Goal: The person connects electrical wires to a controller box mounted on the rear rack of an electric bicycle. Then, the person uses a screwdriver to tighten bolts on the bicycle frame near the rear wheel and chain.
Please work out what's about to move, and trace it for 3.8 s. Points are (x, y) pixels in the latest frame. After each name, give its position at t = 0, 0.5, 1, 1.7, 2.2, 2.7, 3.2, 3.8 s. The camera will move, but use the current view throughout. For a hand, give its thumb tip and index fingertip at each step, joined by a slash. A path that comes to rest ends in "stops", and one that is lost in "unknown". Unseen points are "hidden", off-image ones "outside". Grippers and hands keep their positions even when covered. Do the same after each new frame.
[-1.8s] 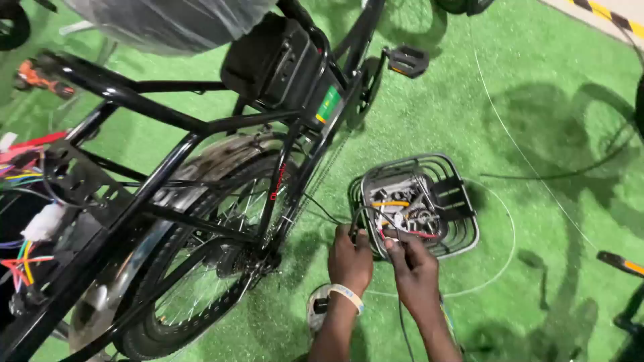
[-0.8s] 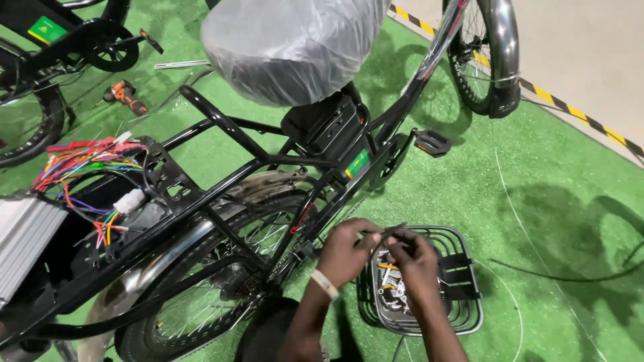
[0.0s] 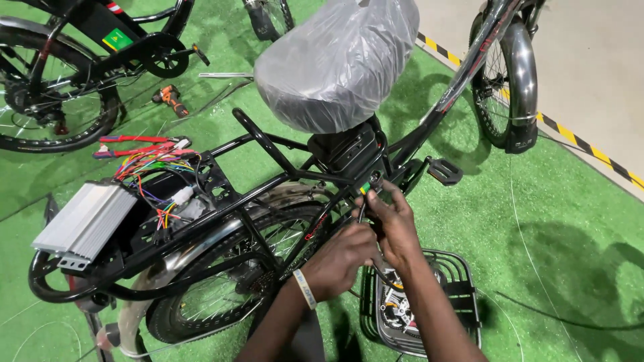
black cable with white connectors: (362, 211) (353, 179) (343, 196) (352, 191) (354, 196) (349, 203) (340, 214) (321, 161)
left hand: (366, 259)/(373, 265) (342, 172)/(358, 159) (352, 139)/(364, 129) (316, 161)/(322, 158) (320, 164)/(324, 163) (366, 128)/(366, 130) (361, 143)/(359, 148) (262, 179)/(276, 162)
right hand: (371, 198)/(374, 181) (360, 162)/(363, 152) (357, 138)/(362, 149) (398, 105)/(398, 106) (392, 121)/(387, 119) (375, 128)/(367, 131) (340, 198)/(355, 188) (355, 175)/(349, 156)

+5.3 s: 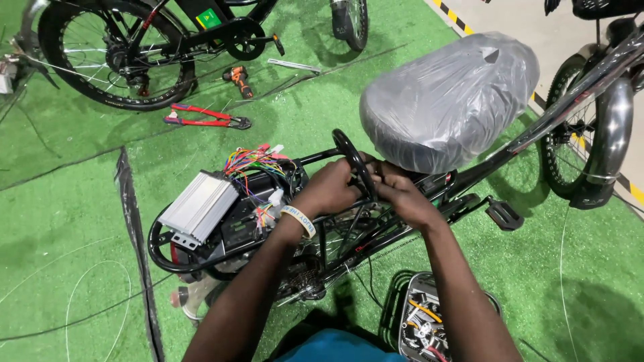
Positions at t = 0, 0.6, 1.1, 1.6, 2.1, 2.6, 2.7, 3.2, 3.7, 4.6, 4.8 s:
black cable with white connectors: (354, 216) (362, 220) (361, 231) (334, 228) (329, 245) (350, 244) (348, 247) (345, 245) (335, 240) (331, 232) (329, 220)
left hand: (362, 193)/(367, 180) (357, 203)/(350, 198) (346, 228)/(349, 205) (318, 196)/(321, 161) (338, 193)/(339, 197) (289, 206)/(292, 191) (286, 208)/(287, 202) (284, 187)/(273, 176) (286, 188)/(281, 184) (280, 197)/(281, 193) (243, 186)/(253, 171)
right hand: (371, 186)/(371, 196) (382, 195)/(389, 174) (375, 212)/(370, 213) (350, 254)/(343, 247) (340, 211)/(343, 197) (343, 195)/(341, 192) (334, 194)/(334, 191) (339, 204)/(334, 198) (329, 200)/(326, 192) (338, 220)/(328, 200) (357, 239)/(350, 229)

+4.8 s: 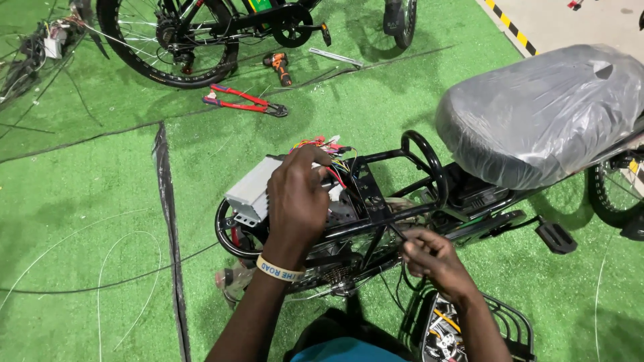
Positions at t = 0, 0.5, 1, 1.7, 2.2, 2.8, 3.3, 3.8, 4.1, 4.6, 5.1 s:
black cable with white connectors: (390, 227) (343, 171) (350, 172) (361, 230) (434, 165) (376, 192) (396, 219) (404, 217) (422, 203) (389, 191) (388, 206)
silver controller box with coloured wires: (254, 189) (254, 189) (254, 189) (254, 189) (305, 192) (286, 219) (284, 212) (281, 203) stops
left hand: (312, 183)/(325, 168) (261, 161)/(275, 147) (308, 134)/(316, 130) (352, 247)/(352, 245) (332, 206)/(294, 159) (301, 167)/(283, 182) (328, 151)/(325, 130) (347, 138)/(328, 129) (337, 137)/(343, 124) (337, 135)/(348, 135) (340, 148)/(336, 148)
right hand: (408, 248)/(400, 236) (382, 207)/(382, 199) (394, 201)/(390, 203) (360, 231)/(348, 179) (446, 112)/(431, 108) (380, 177)/(367, 164) (443, 165)/(426, 146) (432, 154)/(415, 147) (428, 157)/(424, 151) (386, 151)/(386, 151) (392, 163)/(391, 162)

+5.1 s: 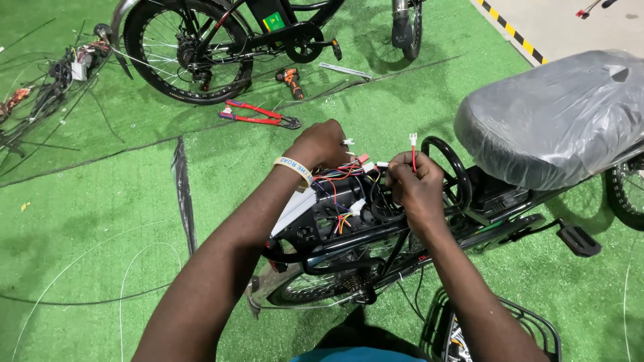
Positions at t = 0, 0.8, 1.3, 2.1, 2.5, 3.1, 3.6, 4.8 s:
black cable with white connectors: (390, 206) (390, 208) (387, 211) (384, 209) (385, 209) (388, 216) (402, 211) (381, 222)
silver controller box with coloured wires: (295, 209) (264, 204) (265, 206) (266, 208) (267, 208) (268, 211) (297, 212) (262, 215)
left hand: (345, 156)/(341, 157) (353, 176)/(358, 183) (350, 178)/(362, 182) (344, 182)/(356, 188) (347, 183)/(348, 195) (353, 191)/(354, 196) (354, 165)/(352, 172) (353, 183)/(358, 177)
right hand: (392, 166)/(392, 164) (387, 176)/(388, 170) (388, 173)/(387, 171) (382, 172)/(382, 175) (384, 175)/(383, 175) (389, 176)/(386, 173) (434, 172)/(404, 168) (392, 190)/(392, 182)

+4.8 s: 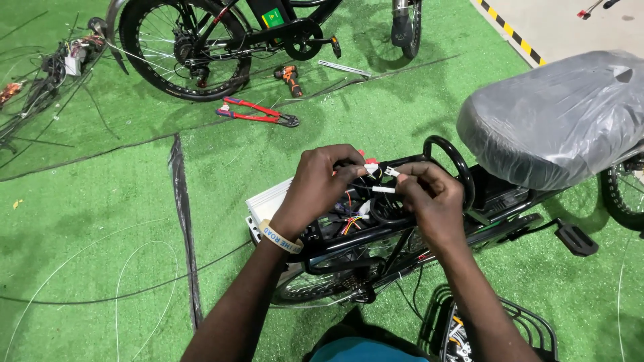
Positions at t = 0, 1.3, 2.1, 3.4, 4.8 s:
black cable with white connectors: (387, 213) (388, 209) (385, 211) (379, 215) (353, 176)
silver controller box with coloured wires: (268, 205) (270, 202) (270, 203) (268, 208) (320, 209)
left hand: (360, 173)/(366, 167) (363, 173)/(369, 169) (362, 175)/(366, 173) (357, 182)/(366, 175) (338, 218)/(325, 191)
right hand: (400, 180)/(399, 173) (400, 174)/(398, 170) (393, 178)/(392, 172) (391, 187)/(389, 177) (351, 155)/(357, 147)

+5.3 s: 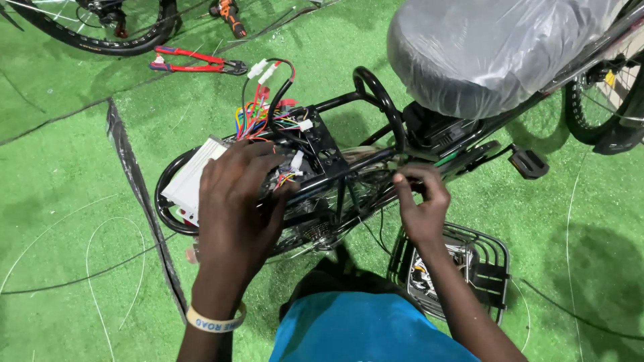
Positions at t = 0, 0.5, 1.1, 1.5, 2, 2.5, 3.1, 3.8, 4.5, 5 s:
silver controller box with coloured wires: (193, 181) (220, 193) (220, 193) (220, 193) (220, 193) (220, 193) (220, 193) (220, 193) hidden hidden
thin black gear cable: (381, 229) (381, 229) (381, 229) (385, 237) (375, 229) (407, 201) (388, 228) (389, 254) (379, 263) (387, 258)
left hand: (299, 188)/(288, 160) (345, 195)/(330, 178) (359, 201)/(359, 190) (386, 224)/(377, 222) (386, 209)/(384, 212) (372, 209)/(372, 199) (384, 224)/(388, 200) (373, 229)/(379, 200) (378, 238)/(376, 213) (369, 247)/(370, 233)
right hand: (399, 174)/(399, 172) (380, 173)/(384, 167) (393, 184)/(395, 181) (383, 222)/(394, 209) (372, 239)/(372, 231) (412, 200)/(404, 206) (378, 245)/(374, 243) (385, 216)/(385, 218) (377, 223)/(375, 226) (403, 227)/(400, 228)

